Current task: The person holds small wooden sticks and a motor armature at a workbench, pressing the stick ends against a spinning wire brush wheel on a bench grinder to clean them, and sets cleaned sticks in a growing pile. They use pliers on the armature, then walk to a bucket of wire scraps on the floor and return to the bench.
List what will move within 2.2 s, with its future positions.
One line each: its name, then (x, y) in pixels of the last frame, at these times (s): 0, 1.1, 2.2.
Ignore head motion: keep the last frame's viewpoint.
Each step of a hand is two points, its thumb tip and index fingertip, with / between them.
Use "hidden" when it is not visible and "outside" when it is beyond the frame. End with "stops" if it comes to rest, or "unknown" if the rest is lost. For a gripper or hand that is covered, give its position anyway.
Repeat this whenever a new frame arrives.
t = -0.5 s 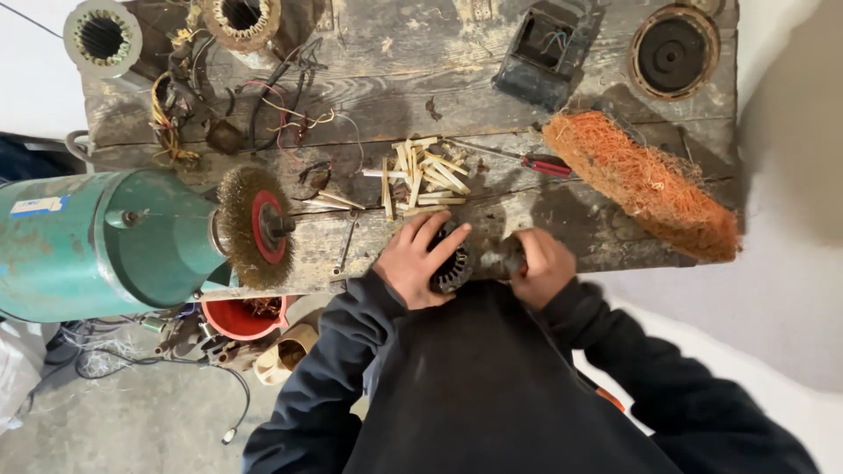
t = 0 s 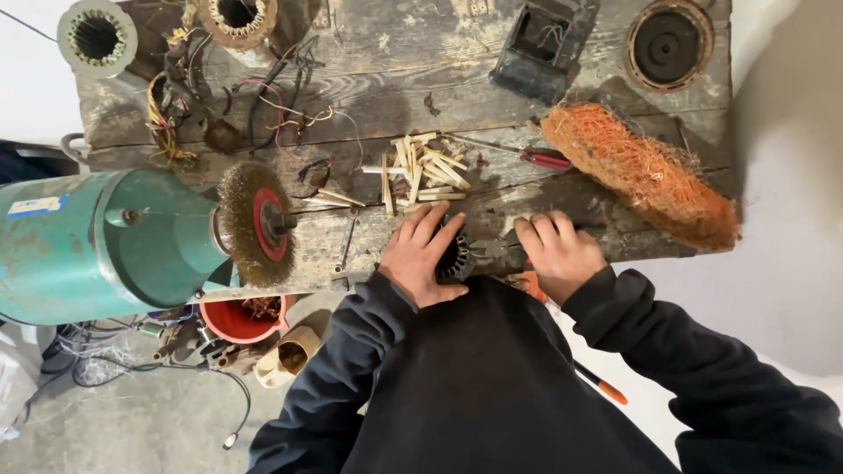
left hand: (461, 294)/(460, 214) (430, 224)/(427, 199) (451, 281)/(457, 205)
right hand: (536, 247)/(522, 218) (542, 236)/(520, 195) (524, 238)/(510, 214)

